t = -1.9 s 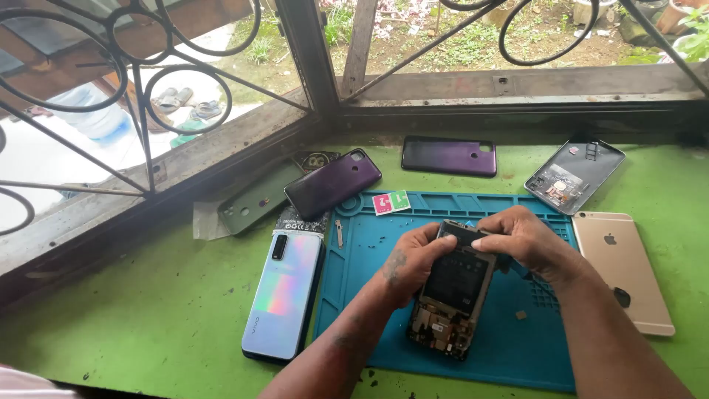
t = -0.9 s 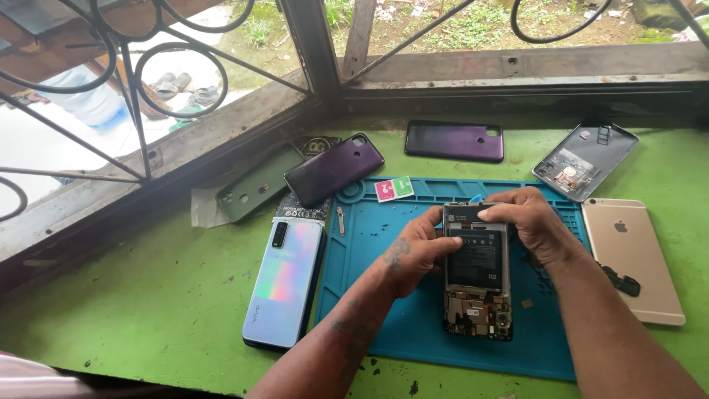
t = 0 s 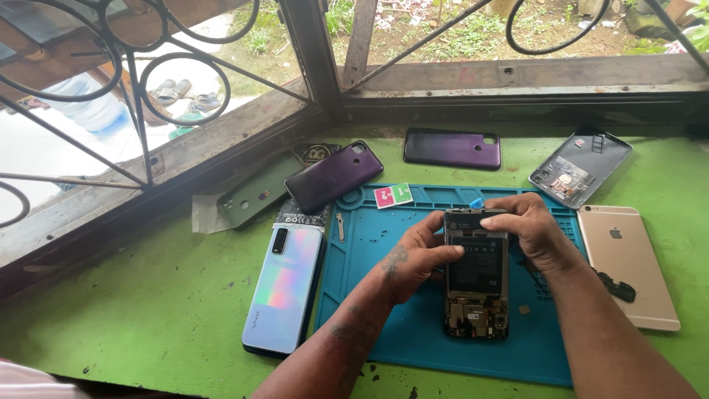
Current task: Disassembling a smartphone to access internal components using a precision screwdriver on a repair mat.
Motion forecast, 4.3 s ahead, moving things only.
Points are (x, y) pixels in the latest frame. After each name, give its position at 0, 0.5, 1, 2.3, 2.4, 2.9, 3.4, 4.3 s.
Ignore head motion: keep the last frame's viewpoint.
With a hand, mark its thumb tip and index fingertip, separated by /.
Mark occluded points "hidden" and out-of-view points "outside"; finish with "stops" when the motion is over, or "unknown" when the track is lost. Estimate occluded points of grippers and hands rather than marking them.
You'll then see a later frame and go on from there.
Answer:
opened smartphone with exposed battery: (476, 275) (478, 280) (475, 285) (472, 280) (473, 280) (473, 283) (470, 282) (456, 282)
blue precision screwdriver: (477, 204) (481, 202) (479, 203) (477, 204) (477, 203) (477, 204) (474, 204) (583, 176)
left hand: (463, 250)/(468, 224) (459, 235)/(467, 229) (455, 227)/(470, 233) (459, 230)/(460, 239) (459, 228)/(461, 237) (455, 228)/(460, 237) (458, 230)/(460, 236) (452, 237)/(448, 218)
right hand: (478, 223)/(481, 234) (485, 227)/(486, 238) (479, 229)/(483, 243) (481, 230)/(484, 243) (480, 229)/(484, 242) (487, 229)/(484, 243) (487, 230)/(476, 234) (585, 181)/(685, 125)

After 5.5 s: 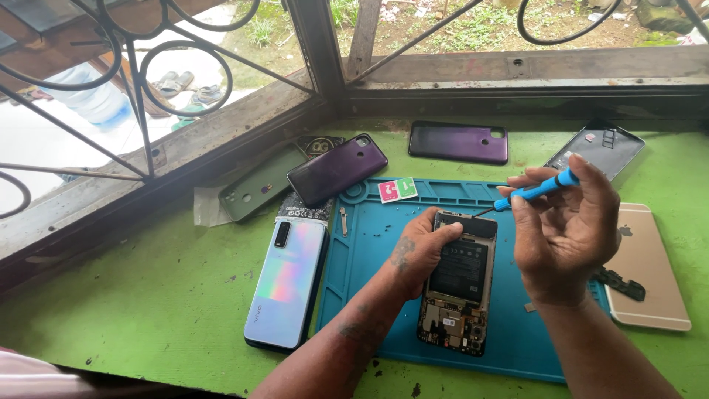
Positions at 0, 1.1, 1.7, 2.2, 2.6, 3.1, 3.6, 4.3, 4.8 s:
blue precision screwdriver: (527, 194) (517, 196) (515, 194) (511, 193) (505, 197) (512, 195) stops
right hand: (520, 195)/(567, 163) (509, 192)/(552, 164) (512, 189)/(542, 165) (506, 187)/(539, 161) (500, 194)/(522, 165) (514, 186)/(534, 157) (524, 186)/(548, 154) (527, 182)/(542, 157) (528, 182)/(547, 152)

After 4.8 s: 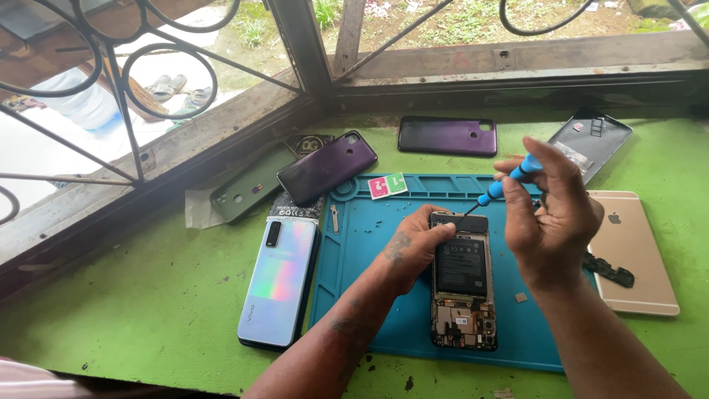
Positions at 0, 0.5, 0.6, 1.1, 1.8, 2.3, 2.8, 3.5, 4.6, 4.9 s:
blue precision screwdriver: (501, 186) (498, 185) (495, 189) (503, 187) (495, 190) (486, 196) (485, 195) (484, 196) (479, 194) (478, 188)
left hand: (452, 227)/(454, 220) (453, 226)/(455, 217) (452, 226)/(454, 219) (454, 226)/(456, 218) (457, 232)/(456, 207) (448, 235)/(441, 201) (450, 236)/(442, 203) (429, 217)/(439, 200) (474, 209)/(476, 194) (473, 208)/(468, 195)
right hand: (512, 174)/(529, 143) (511, 179)/(521, 144) (502, 175)/(517, 152) (518, 174)/(529, 149) (509, 174)/(515, 155) (498, 177)/(500, 158) (498, 179)/(501, 159) (497, 180)/(497, 159) (483, 177)/(483, 160) (478, 182)/(480, 159)

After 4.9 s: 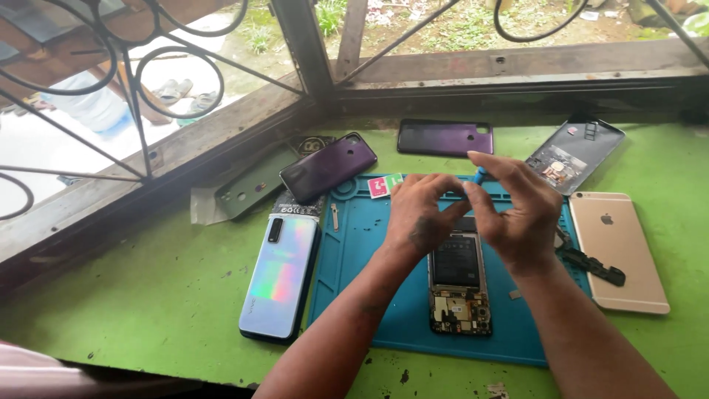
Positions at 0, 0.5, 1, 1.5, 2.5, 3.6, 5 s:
left hand: (468, 206)/(463, 194) (473, 207)/(468, 195) (467, 207)/(473, 195) (470, 209)/(471, 197) (491, 283)/(486, 264) (464, 268)/(453, 230) (457, 263)/(453, 232)
right hand: (471, 179)/(472, 156) (478, 174)/(480, 156) (491, 173)/(485, 152) (478, 177)/(477, 159) (495, 172)/(493, 151) (486, 177)/(491, 155) (479, 182)/(479, 157)

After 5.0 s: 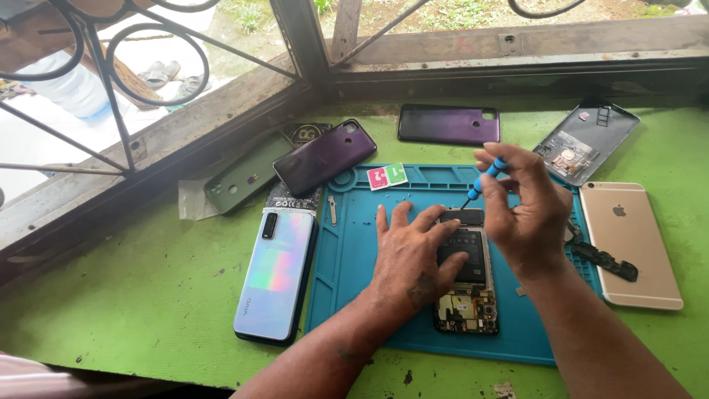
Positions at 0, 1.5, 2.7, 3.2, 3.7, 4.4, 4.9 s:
blue precision screwdriver: (481, 184) (489, 184) (507, 176) (506, 176) (507, 176) (517, 171) (517, 170)
left hand: (462, 257)/(458, 225) (457, 254)/(457, 226) (447, 225)/(436, 212) (448, 225)/(439, 215) (439, 219)/(436, 215) (375, 192)/(375, 190) (367, 209)/(370, 209)
right hand: (488, 173)/(489, 147) (497, 172)/(507, 136) (527, 164)/(564, 110) (526, 164)/(563, 110) (526, 165)/(564, 110) (537, 158)/(577, 106) (536, 159)/(575, 106)

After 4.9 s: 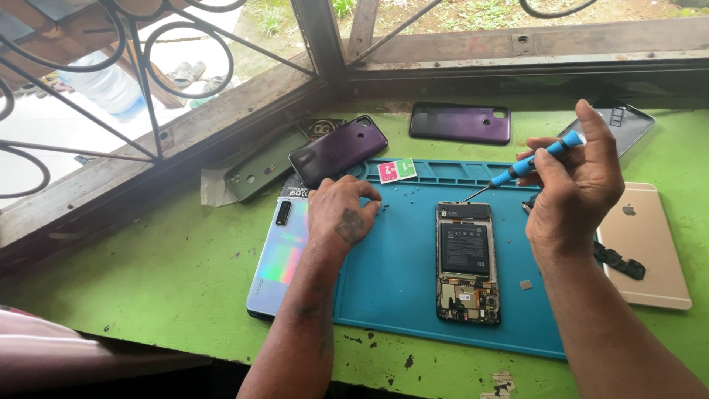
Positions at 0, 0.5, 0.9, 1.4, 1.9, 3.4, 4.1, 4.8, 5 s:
blue precision screwdriver: (523, 166) (525, 166) (523, 167) (525, 166) (521, 168) (491, 177) (479, 179) (472, 179) (473, 179)
left hand: (376, 203)/(380, 204) (365, 199)/(378, 196) (361, 201)/(379, 201) (355, 197)/(377, 200) (393, 198)/(399, 183) (453, 246)/(453, 214) (457, 249)/(453, 215) stops
right hand: (542, 155)/(582, 104) (543, 155)/(584, 104) (544, 156)/(581, 104) (545, 155)/(586, 104) (537, 157)/(573, 107) (499, 166)/(515, 129) (483, 162)/(490, 131) (472, 164)/(473, 139) (476, 164)/(477, 138)

